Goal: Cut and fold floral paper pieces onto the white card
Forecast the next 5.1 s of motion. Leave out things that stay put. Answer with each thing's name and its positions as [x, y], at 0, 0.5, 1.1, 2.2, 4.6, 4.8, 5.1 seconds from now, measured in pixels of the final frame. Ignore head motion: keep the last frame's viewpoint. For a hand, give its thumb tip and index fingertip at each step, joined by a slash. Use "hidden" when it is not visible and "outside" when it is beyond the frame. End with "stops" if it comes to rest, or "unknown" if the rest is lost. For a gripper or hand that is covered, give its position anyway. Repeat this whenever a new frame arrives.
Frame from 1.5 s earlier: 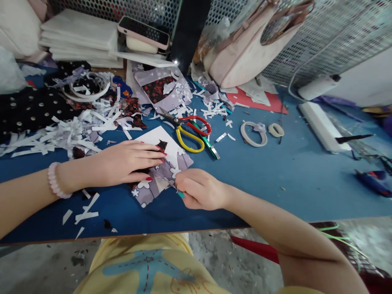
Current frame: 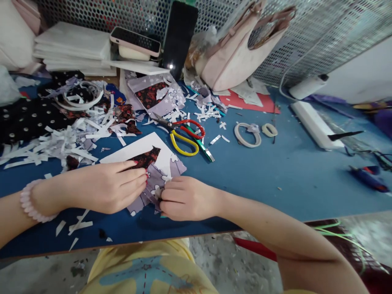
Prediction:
left hand: [135, 192]/[142, 190] [138, 179]/[144, 184] [153, 171]/[153, 169] [152, 168]/[155, 172] [141, 199]/[137, 200] unknown
right hand: [160, 211]/[168, 207] [161, 214]/[168, 211] [160, 224]/[161, 220] [156, 225]/[157, 223] [165, 202]/[153, 199] stops

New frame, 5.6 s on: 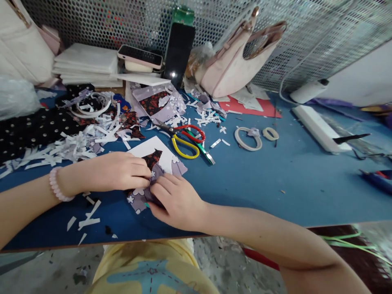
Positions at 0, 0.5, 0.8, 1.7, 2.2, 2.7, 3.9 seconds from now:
left hand: [142, 181]/[144, 186] [144, 190]/[136, 190] unknown
right hand: [148, 200]/[152, 196] [150, 195]/[153, 195] [154, 193]/[156, 197] [158, 190]/[160, 199] [156, 197]/[158, 200] [161, 193]/[160, 201] [165, 190]/[163, 197]

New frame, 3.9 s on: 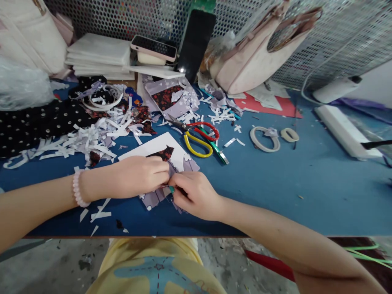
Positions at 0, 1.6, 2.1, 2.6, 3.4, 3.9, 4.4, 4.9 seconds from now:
right hand: [177, 187]/[175, 194] [175, 191]/[171, 198] [174, 191]/[171, 198] [170, 192]/[170, 198] [164, 199]/[167, 202] [165, 198]/[163, 200] [171, 214]/[159, 207] [178, 223]/[162, 212]

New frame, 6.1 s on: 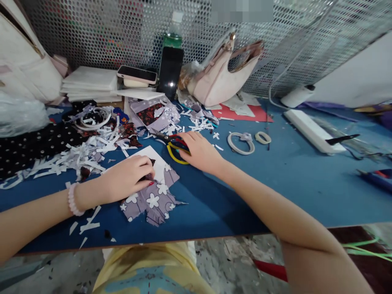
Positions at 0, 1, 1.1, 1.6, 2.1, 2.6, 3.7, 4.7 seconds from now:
scissors with red and yellow handles: [174, 145] [192, 176] [191, 189] [181, 193] [177, 192] [175, 190] stops
right hand: [181, 151]/[175, 139] [192, 179]/[191, 170] [191, 191]/[192, 182] [183, 197]/[183, 189] [180, 195]/[179, 189] [177, 194]/[178, 188] stops

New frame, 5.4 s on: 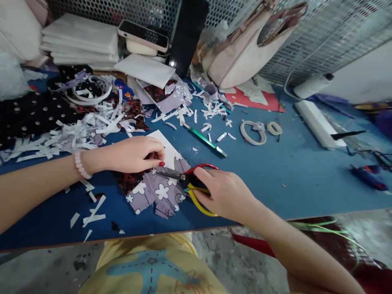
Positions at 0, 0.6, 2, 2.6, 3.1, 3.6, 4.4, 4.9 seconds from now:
scissors with red and yellow handles: [191, 183] [205, 186] [185, 180] [190, 181] [184, 180] [181, 178] [179, 175] [178, 174]
right hand: [195, 186]/[195, 181] [207, 187]/[209, 185] [185, 183]/[187, 176] [191, 183]/[192, 178] [185, 183]/[187, 176] [183, 182]/[184, 175] [181, 177]/[183, 173] [179, 177]/[181, 173]

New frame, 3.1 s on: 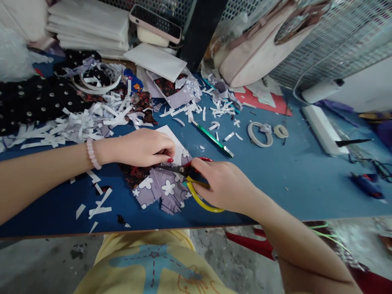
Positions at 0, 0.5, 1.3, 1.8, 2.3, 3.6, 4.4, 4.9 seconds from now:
scissors with red and yellow handles: [192, 176] [189, 175] [187, 172] [186, 171] [194, 171] [188, 171] [207, 147] [212, 144]
left hand: [168, 159]/[166, 162] [169, 159]/[167, 163] [170, 159]/[168, 163] [170, 158]/[168, 162] [169, 158]/[167, 162] [170, 156]/[168, 159] [154, 119]/[164, 116] [151, 161]/[153, 160]
right hand: [192, 179]/[193, 173] [190, 178]/[190, 172] [188, 174]/[189, 170] [187, 173]/[188, 169] [196, 173]/[196, 168] [188, 175]/[191, 169] [206, 153]/[209, 146] [180, 168]/[176, 165]

